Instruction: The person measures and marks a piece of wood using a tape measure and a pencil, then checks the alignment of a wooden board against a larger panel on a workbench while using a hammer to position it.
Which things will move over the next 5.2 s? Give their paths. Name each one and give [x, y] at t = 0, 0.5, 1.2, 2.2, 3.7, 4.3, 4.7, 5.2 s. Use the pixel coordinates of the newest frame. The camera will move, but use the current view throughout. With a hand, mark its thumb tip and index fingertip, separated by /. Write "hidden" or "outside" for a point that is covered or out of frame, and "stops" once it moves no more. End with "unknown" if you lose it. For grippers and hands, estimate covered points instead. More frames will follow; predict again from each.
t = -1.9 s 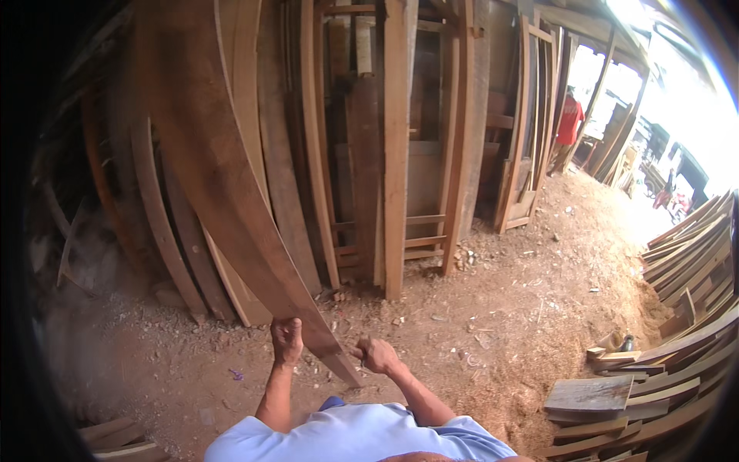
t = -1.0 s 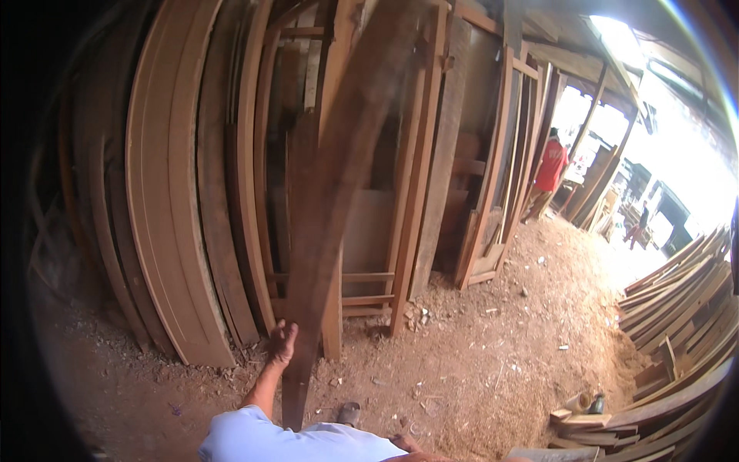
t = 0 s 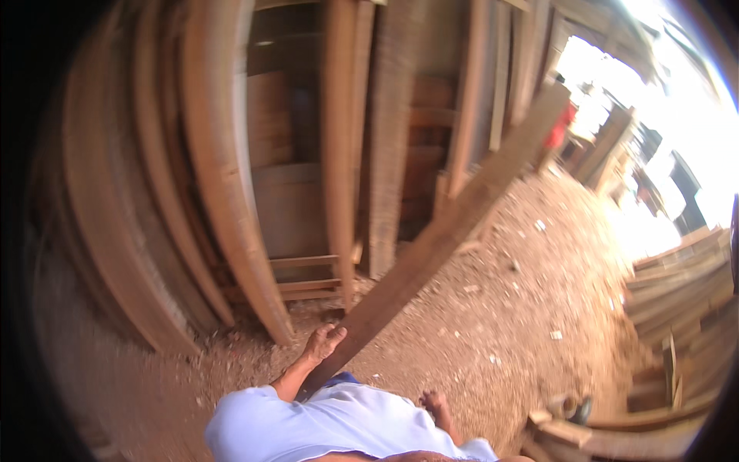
long wooden plank: [398, 283] [461, 265] [535, 255] [606, 294] [654, 343] [658, 353] [660, 371] [671, 392]
left hand: [344, 332]/[340, 334] [416, 296]/[409, 305] [509, 264]/[505, 270] [587, 289]/[581, 292] [644, 329]/[637, 331] [653, 342]/[648, 343] [654, 355]/[651, 355] [669, 381]/[664, 381]
right hand: [419, 395]/[419, 396] [464, 378]/[461, 381] [491, 385]/[486, 388] [574, 368]/[570, 372] [613, 386]/[610, 387] [624, 393]/[620, 395] [619, 405]/[616, 406] [632, 437]/[629, 438]

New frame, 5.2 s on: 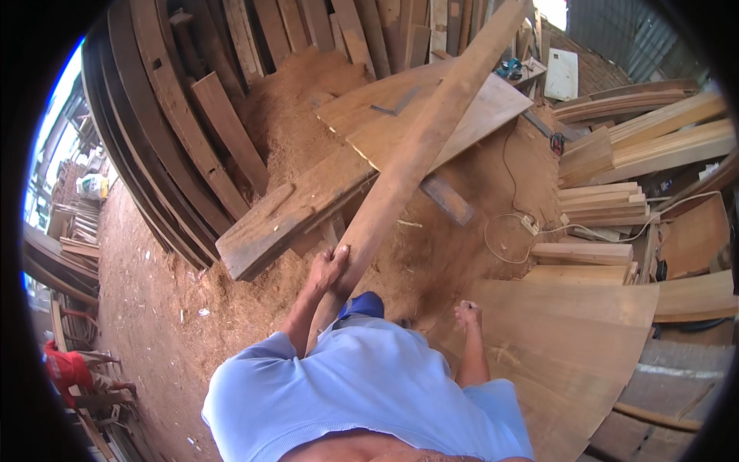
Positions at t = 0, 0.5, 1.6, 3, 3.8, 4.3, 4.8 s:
long wooden plank: [379, 210] [437, 167] [513, 113] [477, 61] [446, 72] [449, 71] [425, 68]
dark pencil: hidden hidden hidden [509, 237] [474, 242] [472, 246] [480, 245]
left hand: [347, 247]/[343, 261] [396, 196]/[402, 208] [488, 135]/[484, 153] [476, 62]/[486, 87] [494, 31]/[500, 54] [484, 27]/[491, 37] [463, 20]/[459, 20]
right hand: [461, 301]/[459, 302] [467, 296]/[465, 302] [511, 246]/[510, 249] [498, 242]/[499, 246] [472, 249]/[459, 232] [462, 242]/[461, 240] [471, 241]/[468, 240]

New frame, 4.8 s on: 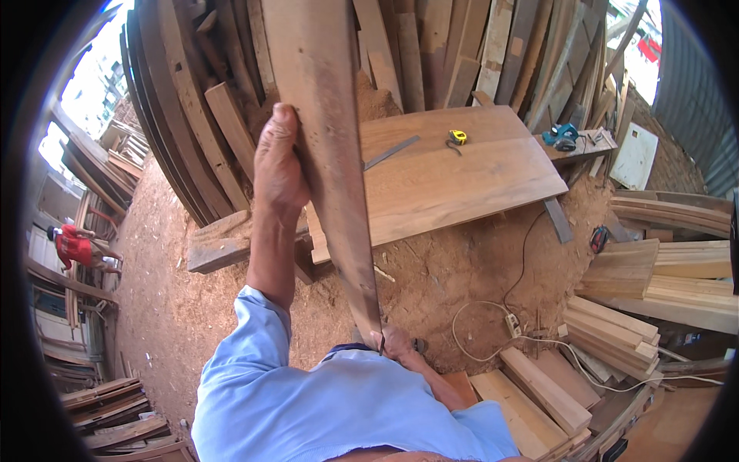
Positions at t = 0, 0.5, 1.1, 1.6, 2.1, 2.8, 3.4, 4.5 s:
long wooden plank: [329, 144] [310, 158] [329, 185] [344, 204] [368, 202] [390, 221] [366, 233] [405, 227]
dark pencil: [382, 343] [453, 338] [522, 265] [536, 219] [530, 180] [511, 190] [441, 193] [446, 162]
left hand: [275, 112]/[308, 97] [248, 117]/[272, 106] [298, 172]/[313, 160] [328, 169]/[332, 169] [320, 183]/[331, 175] [354, 209]/[360, 204] [390, 219]/[392, 219] [385, 226]/[390, 223]
right hand: [371, 335]/[376, 331] [444, 332]/[449, 326] [514, 265]/[522, 257] [525, 227]/[533, 223] [521, 187]/[526, 183] [506, 202]/[506, 189] [439, 204]/[432, 192] [393, 221]/[390, 220]

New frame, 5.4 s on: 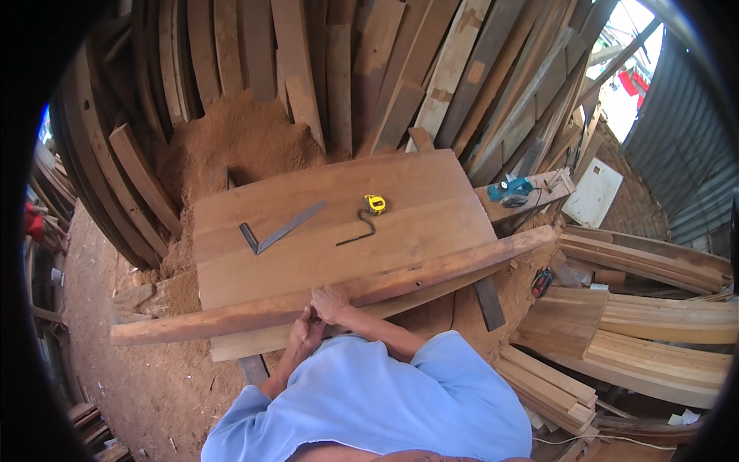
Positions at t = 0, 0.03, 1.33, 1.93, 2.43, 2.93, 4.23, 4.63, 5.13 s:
long wooden plank: [344, 295] [346, 294] [446, 288] stops
left hand: [307, 306]/[316, 303] [307, 306]/[316, 304] [317, 319]/[323, 334] [404, 276]/[380, 251] [397, 275]/[374, 254] [407, 267]/[388, 246] [441, 229]/[428, 208] stops
right hand: [318, 304]/[321, 299] [318, 304]/[321, 299] [411, 238]/[412, 239] [489, 187]/[488, 187] [518, 217]/[519, 219] [471, 230]/[485, 221] [540, 208]/[548, 203] [541, 204]/[552, 194] [539, 199]/[543, 197]

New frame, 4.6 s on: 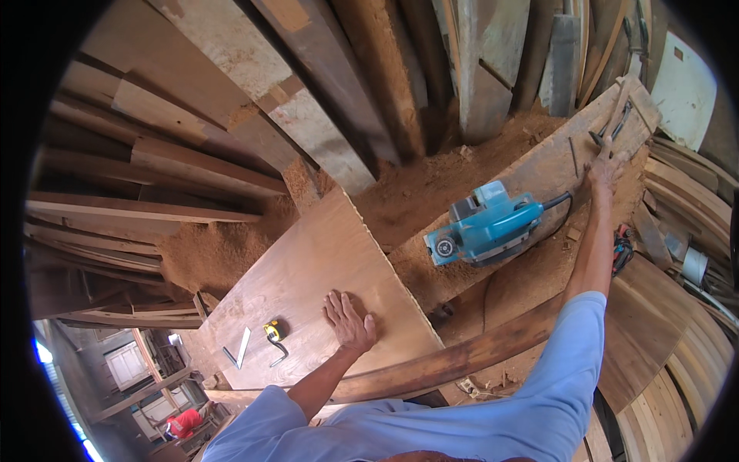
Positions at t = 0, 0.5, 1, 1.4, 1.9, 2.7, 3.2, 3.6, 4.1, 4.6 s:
long wooden plank: [398, 381] [398, 381] [398, 381] [398, 381] [398, 381] [308, 349] [310, 348] [291, 354] [287, 354] [287, 359]
hammer with wooden handle: [610, 122] [601, 140] [630, 189] [551, 411] outside [282, 395] [285, 391] [278, 407] [249, 429] [251, 433]
left hand: [369, 316]/[341, 294] [370, 319]/[341, 296] [376, 314]/[347, 292] [382, 304]/[353, 281] [343, 386]/[329, 365] [307, 391]/[317, 384] [295, 382]/[316, 376] [282, 387]/[288, 381] [288, 387]/[284, 379] [287, 392]/[284, 385]
right hand: [591, 162]/[610, 136] [583, 154]/[591, 146] [609, 184]/[620, 181] [594, 310]/[598, 306] [300, 425]/[306, 417] [318, 367]/[324, 359] [322, 364]/[329, 354] [316, 380]/[325, 374] [282, 402]/[288, 396] [283, 407]/[283, 397]

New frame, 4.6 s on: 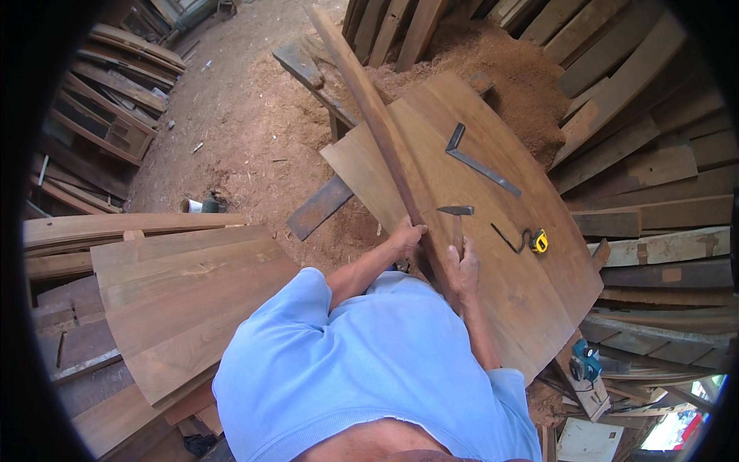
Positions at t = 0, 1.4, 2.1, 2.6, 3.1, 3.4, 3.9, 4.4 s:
left hand: [427, 226]/[429, 217] [427, 230]/[430, 221] [426, 232]/[429, 221] [426, 234]/[428, 220] [428, 236]/[432, 218] [429, 236]/[434, 217] [430, 236]/[436, 219] [436, 249]/[441, 233]
right hand: [451, 248]/[458, 243] [444, 247]/[455, 231] [444, 249]/[456, 237] [447, 250]/[458, 240] [448, 252]/[459, 243] [452, 257]/[464, 246] [451, 251]/[461, 241] [462, 254]/[470, 258]

